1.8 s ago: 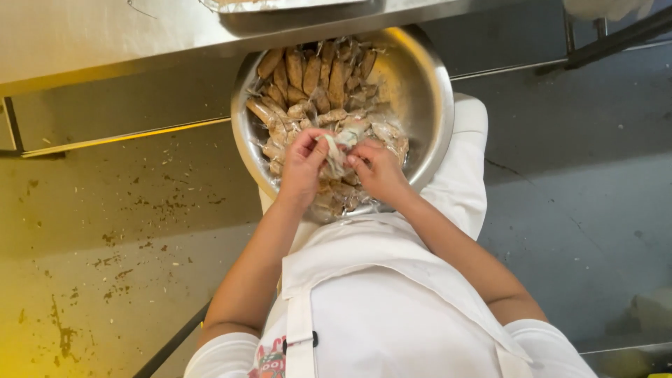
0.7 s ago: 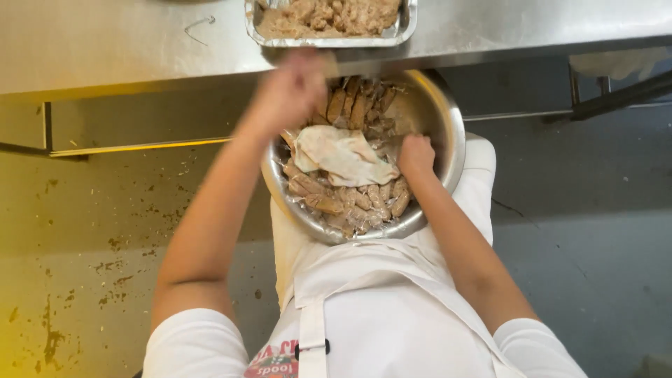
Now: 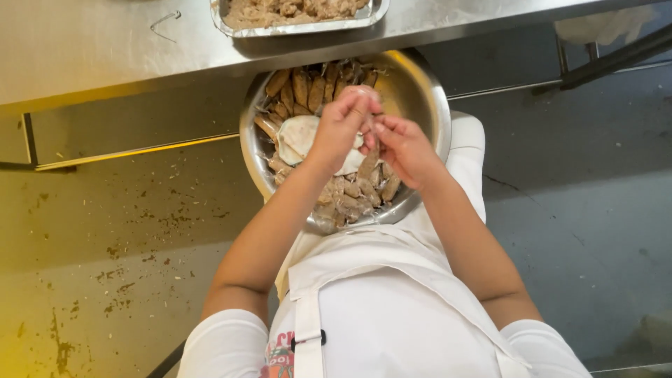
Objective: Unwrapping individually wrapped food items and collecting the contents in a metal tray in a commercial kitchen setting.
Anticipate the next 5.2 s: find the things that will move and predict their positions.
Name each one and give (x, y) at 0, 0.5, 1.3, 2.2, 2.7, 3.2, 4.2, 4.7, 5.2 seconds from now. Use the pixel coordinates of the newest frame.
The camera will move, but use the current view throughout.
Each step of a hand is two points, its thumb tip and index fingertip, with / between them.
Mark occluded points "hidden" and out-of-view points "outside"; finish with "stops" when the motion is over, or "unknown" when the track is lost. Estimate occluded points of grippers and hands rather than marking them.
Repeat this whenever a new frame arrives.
white cloth with orange and blue print: (304, 141) (304, 141) (304, 141) (304, 141) (304, 141) (304, 141) (358, 160) (327, 151) (327, 151)
plastic-wrapped sausage: (369, 163) (372, 177) (452, 168) (354, 165) (359, 181) (359, 191) (362, 178) (364, 171) hidden
left hand: (363, 99)/(375, 106) (313, 98)/(321, 95) (332, 50)/(330, 59) (346, 137)/(355, 151) (357, 169)/(357, 166) (356, 184)/(357, 179) (363, 156)/(363, 153) (351, 169)/(336, 129) outside
right hand: (375, 127)/(369, 127) (369, 156)/(362, 165) (448, 148)/(434, 156) (364, 141)/(363, 142) (362, 168)/(361, 165) (359, 181)/(360, 174) (372, 165)/(369, 167) (370, 156)/(361, 155) (362, 122)/(360, 98)

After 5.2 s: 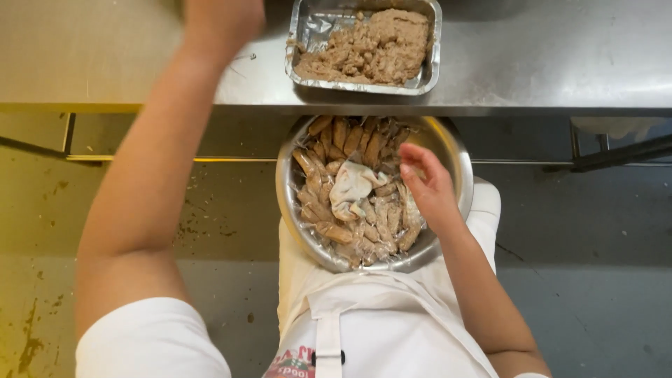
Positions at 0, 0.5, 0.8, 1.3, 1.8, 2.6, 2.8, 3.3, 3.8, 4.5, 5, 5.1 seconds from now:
foil tray of ground meat: (363, 45) (366, 45) (365, 48) (362, 42) (359, 41) (374, 83) (379, 76) (391, 89) stops
plastic-wrapped sausage: hidden hidden hidden hidden hidden hidden hidden (423, 210) (386, 240) (386, 229) (460, 203) (454, 210)
left hand: (258, 3)/(276, 8) (251, 67)/(301, 46) (294, 121)/(337, 69) (227, 77)/(270, 54) (294, 10)/outside (376, 115)/(372, 116) (394, 97)/(389, 98) (419, 206)/(426, 204) (363, 163)/(371, 184) (387, 223)/(384, 217) (352, 88)/(361, 66) (343, 112)/(353, 78)
right hand: (401, 172)/(402, 151) (424, 89)/(437, 80) (423, 88)/(432, 80) (429, 80)/(428, 69) (402, 116)/(408, 98) (432, 168)/(431, 163) (407, 211)/(424, 208) (436, 188)/(427, 185) (392, 218)/(382, 221) (391, 218)/(389, 227) (459, 203)/(447, 212) (440, 204)/(433, 204)

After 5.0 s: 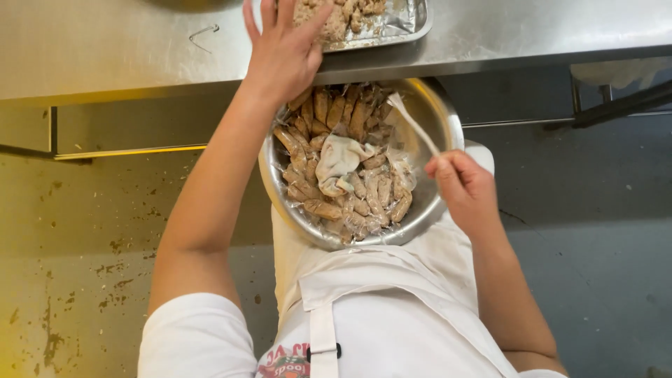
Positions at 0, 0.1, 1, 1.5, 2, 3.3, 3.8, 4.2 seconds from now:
plastic-wrapped sausage: (440, 163) (436, 171) (368, 187) (366, 206) (385, 193) hidden hidden hidden
plastic-wrapped sausage: hidden hidden hidden hidden hidden (388, 166) (392, 183) (379, 210)
left hand: (317, 46)/(324, 20) (314, 75)/(318, 34) (367, 178)/(366, 167) (364, 202)/(363, 196) (383, 178)/(383, 175) (356, 197)/(363, 167) (400, 174)/(398, 159) (355, 129)/(362, 148)
right hand: (439, 163)/(427, 173) (421, 165)/(414, 167) (373, 175)/(373, 169) (370, 198)/(371, 191) (391, 186)/(386, 181) (380, 163)/(394, 160) (394, 162)/(387, 162) (382, 186)/(374, 191)

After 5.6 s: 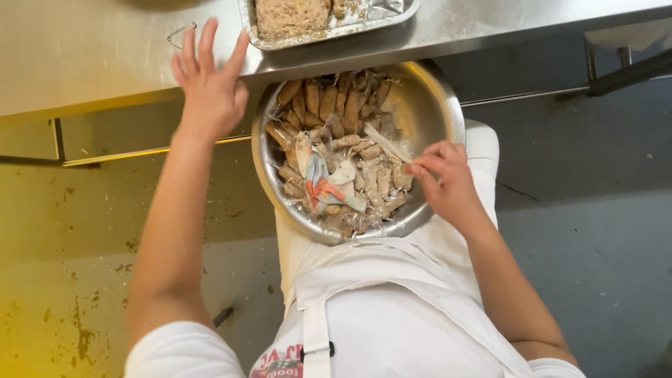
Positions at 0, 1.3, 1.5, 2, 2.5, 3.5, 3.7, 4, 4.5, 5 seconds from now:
white cloth with orange and blue print: (324, 181) (324, 181) (324, 181) (324, 181) (324, 181) (324, 181) (324, 181) (324, 181) (344, 195) (307, 173)
open metal safety pin: (180, 35) (180, 42) (213, 83) hidden hidden (157, 55) stops
plastic-wrapped sausage: (415, 168) (347, 164) (355, 146) (345, 153) (362, 151) (357, 189) (355, 194) (362, 174) (351, 181) (341, 187)
left hand: (242, 90)/(252, 37) (203, 79)/(179, 51) (214, 90)/(223, 83) (310, 121)/(317, 121) (246, 44)/(255, 51) (358, 183)/(358, 177) (350, 181)/(351, 177) (353, 161)/(356, 157) (352, 182)/(348, 170) (309, 161)/(284, 132)
right hand: (411, 167)/(406, 170) (367, 153)/(364, 149) (378, 136)/(380, 135) (370, 148)/(371, 143) (377, 145)/(378, 143) (358, 180)/(364, 170) (355, 182)/(356, 174) (361, 170)/(352, 172) (360, 183)/(353, 185) (342, 172)/(333, 170)

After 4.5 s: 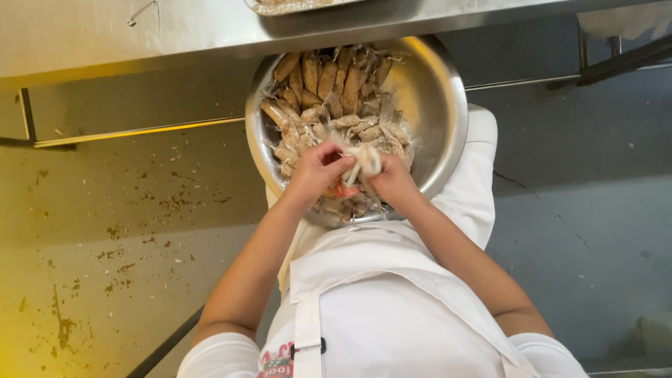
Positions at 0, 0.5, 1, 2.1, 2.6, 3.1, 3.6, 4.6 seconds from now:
white cloth with orange and blue print: (355, 168) (316, 144) (318, 137) stops
plastic-wrapped sausage: hidden hidden (392, 118) (377, 173) (420, 133) (408, 136) (360, 150) (361, 135)
left hand: (355, 159)/(350, 147) (310, 136)/(284, 105) (309, 43)/(320, 13) (361, 149)/(375, 133) (384, 95)/(380, 100) (254, 69)/(263, 19) (348, 124)/(355, 132) (154, 14)/(163, 7)
right hand: (362, 161)/(355, 163) (345, 148)/(335, 146) (401, 130)/(392, 125) (369, 149)/(361, 160) (424, 130)/(414, 140) (400, 130)/(396, 128) (368, 121)/(365, 122) (381, 125)/(381, 128)

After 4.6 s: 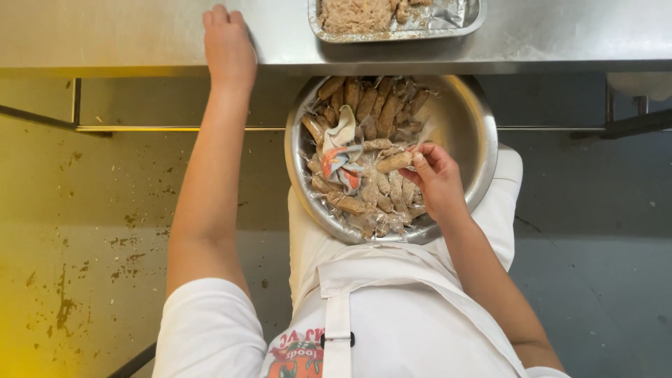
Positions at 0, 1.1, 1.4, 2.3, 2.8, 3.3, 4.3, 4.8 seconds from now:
white cloth with orange and blue print: (339, 152) (339, 152) (339, 152) (339, 152) (352, 149) (370, 174) (350, 149) (350, 149)
plastic-wrapped sausage: (396, 162) (394, 151) (391, 164) (381, 196) (389, 201) hidden hidden hidden
plastic-wrapped sausage: hidden hidden hidden hidden hidden hidden (416, 179) (412, 197)
left hand: (228, 34)/(236, 29) (288, 37)/(289, 31) (369, 138)/(370, 132) (381, 191)/(382, 189) (353, 178)/(351, 168) (350, 164)/(353, 170) (424, 169)/(420, 164) (383, 121)/(386, 124)
right hand: (416, 155)/(416, 158) (411, 143)/(410, 139) (406, 161)/(407, 157) (389, 190)/(384, 182) (385, 184)/(376, 183) (369, 188)/(363, 187) (425, 148)/(416, 151) (413, 176)/(405, 184)

